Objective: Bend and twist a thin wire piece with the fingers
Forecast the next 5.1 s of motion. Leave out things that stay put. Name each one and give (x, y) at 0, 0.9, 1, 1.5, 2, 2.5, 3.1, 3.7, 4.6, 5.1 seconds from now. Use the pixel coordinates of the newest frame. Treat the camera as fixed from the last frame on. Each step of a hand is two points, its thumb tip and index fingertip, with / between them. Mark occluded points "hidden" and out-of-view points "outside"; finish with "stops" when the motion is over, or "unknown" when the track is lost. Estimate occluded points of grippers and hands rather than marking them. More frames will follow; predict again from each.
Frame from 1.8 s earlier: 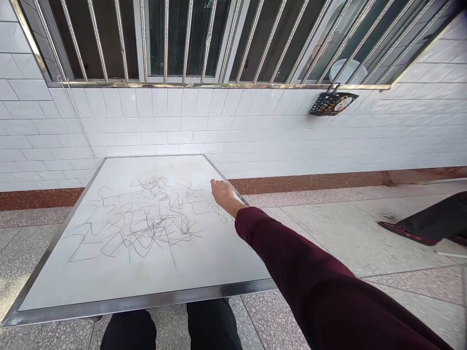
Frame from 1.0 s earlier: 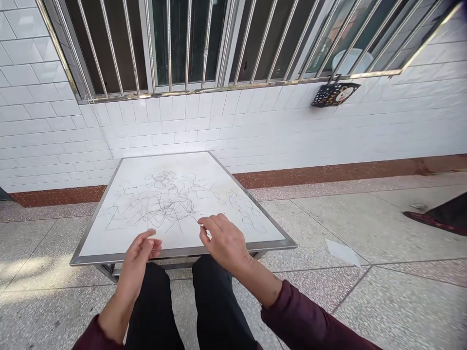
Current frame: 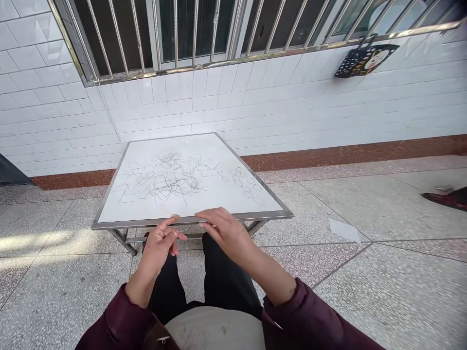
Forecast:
thin wire piece: (196, 226) (205, 230) (202, 233) (193, 249) (188, 248) (189, 252) (188, 249) (188, 253) (189, 249) (188, 242)
left hand: (182, 228)/(180, 218) (157, 227)/(153, 217) (155, 225)/(152, 217) (187, 244)/(185, 228) (170, 236)/(171, 227) (186, 250)/(185, 232) (171, 232)/(176, 228) (186, 248)/(185, 230) (190, 247)/(189, 232) (187, 248)/(185, 225)
right hand: (204, 223)/(195, 218) (208, 227)/(201, 230) (206, 229)/(199, 233) (190, 245)/(189, 256) (191, 242)/(188, 252) (190, 250)/(186, 256) (191, 247)/(185, 250) (191, 250)/(186, 257) (192, 248)/(191, 256) (193, 242)/(187, 245)

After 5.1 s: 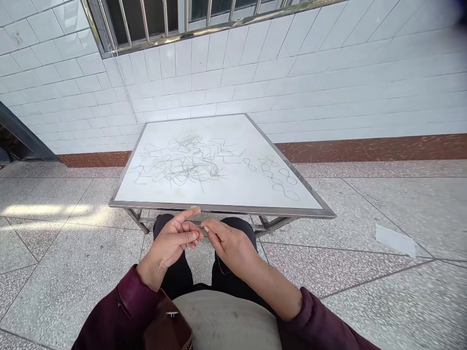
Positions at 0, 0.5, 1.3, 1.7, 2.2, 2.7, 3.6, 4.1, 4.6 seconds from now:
thin wire piece: (203, 228) (204, 227) (198, 236) (194, 234) (194, 234) (196, 235) hidden hidden (204, 229)
left hand: (201, 234)/(200, 211) (201, 232)/(195, 206) (195, 235)/(170, 203) (191, 236)/(158, 205) (190, 236)/(193, 221) (191, 236)/(199, 213) (199, 243)/(223, 223) (198, 236)/(213, 220) (204, 229)/(186, 204)
right hand: (208, 229)/(201, 231) (208, 224)/(201, 225) (193, 232)/(193, 236) (192, 228)/(190, 239) (192, 237)/(187, 244) (199, 235)/(193, 241) (201, 230)/(202, 238) (206, 225)/(204, 231) (206, 223)/(208, 232)

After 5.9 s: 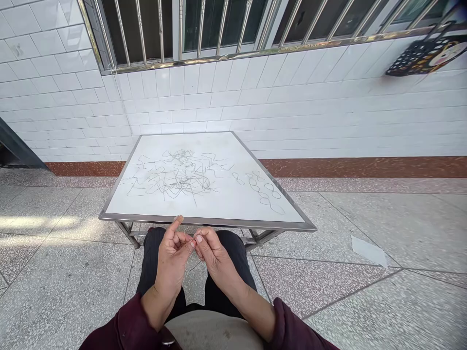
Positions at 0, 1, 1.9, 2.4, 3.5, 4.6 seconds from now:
thin wire piece: (195, 239) (191, 246) (189, 242) (180, 244) (184, 239) (188, 241)
left hand: (195, 238)/(181, 217) (193, 245)/(179, 219) (181, 238)/(171, 221) (176, 238)/(166, 222) (180, 236)/(168, 221) (184, 238)/(177, 225)
right hand: (197, 235)/(195, 240) (193, 240)/(190, 237) (197, 239)/(194, 236) (188, 262)/(180, 264) (190, 247)/(193, 258) (191, 242)/(194, 250)

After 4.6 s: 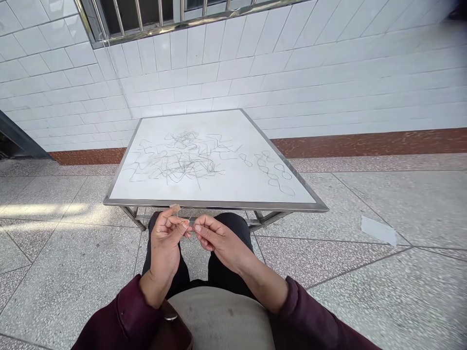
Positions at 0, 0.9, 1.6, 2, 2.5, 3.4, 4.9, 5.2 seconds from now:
thin wire piece: (190, 224) (194, 225) (196, 225) (197, 224) (198, 230) (195, 233) (200, 227) (199, 225)
left hand: (187, 221)/(179, 208) (191, 223)/(184, 210) (198, 228)/(189, 210) (198, 232)/(188, 213) (196, 232)/(188, 214) (195, 232)/(186, 215) (194, 230)/(193, 216) (192, 228)/(189, 216)
right hand: (194, 225)/(197, 232) (200, 224)/(195, 227) (201, 223)/(194, 222) (204, 221)/(198, 223) (199, 226)/(198, 231) (195, 230)/(199, 234) (204, 218)/(205, 222) (203, 221)/(203, 224)

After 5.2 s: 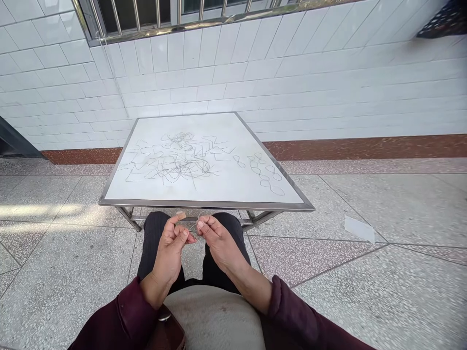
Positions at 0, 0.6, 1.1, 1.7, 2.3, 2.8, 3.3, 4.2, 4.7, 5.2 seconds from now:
thin wire piece: (195, 224) (195, 228) (192, 234) (190, 233) (192, 227) (195, 225) (196, 231) (196, 222) (207, 216) (223, 207)
left hand: (188, 226)/(185, 215) (189, 231)/(187, 217) (193, 236)/(185, 219) (193, 235)/(187, 221) (193, 229)/(185, 219) (193, 229)/(186, 216) (196, 235)/(183, 212) (195, 215)/(184, 205) (206, 210)/(196, 200) (186, 220)/(180, 212)
right hand: (199, 220)/(199, 223) (199, 222)/(199, 227) (194, 235)/(191, 227) (197, 229)/(186, 221) (200, 219)/(197, 218) (202, 220)/(199, 219) (201, 221)/(196, 226) (199, 225)/(198, 226) (212, 218)/(209, 219) (229, 204)/(226, 207)

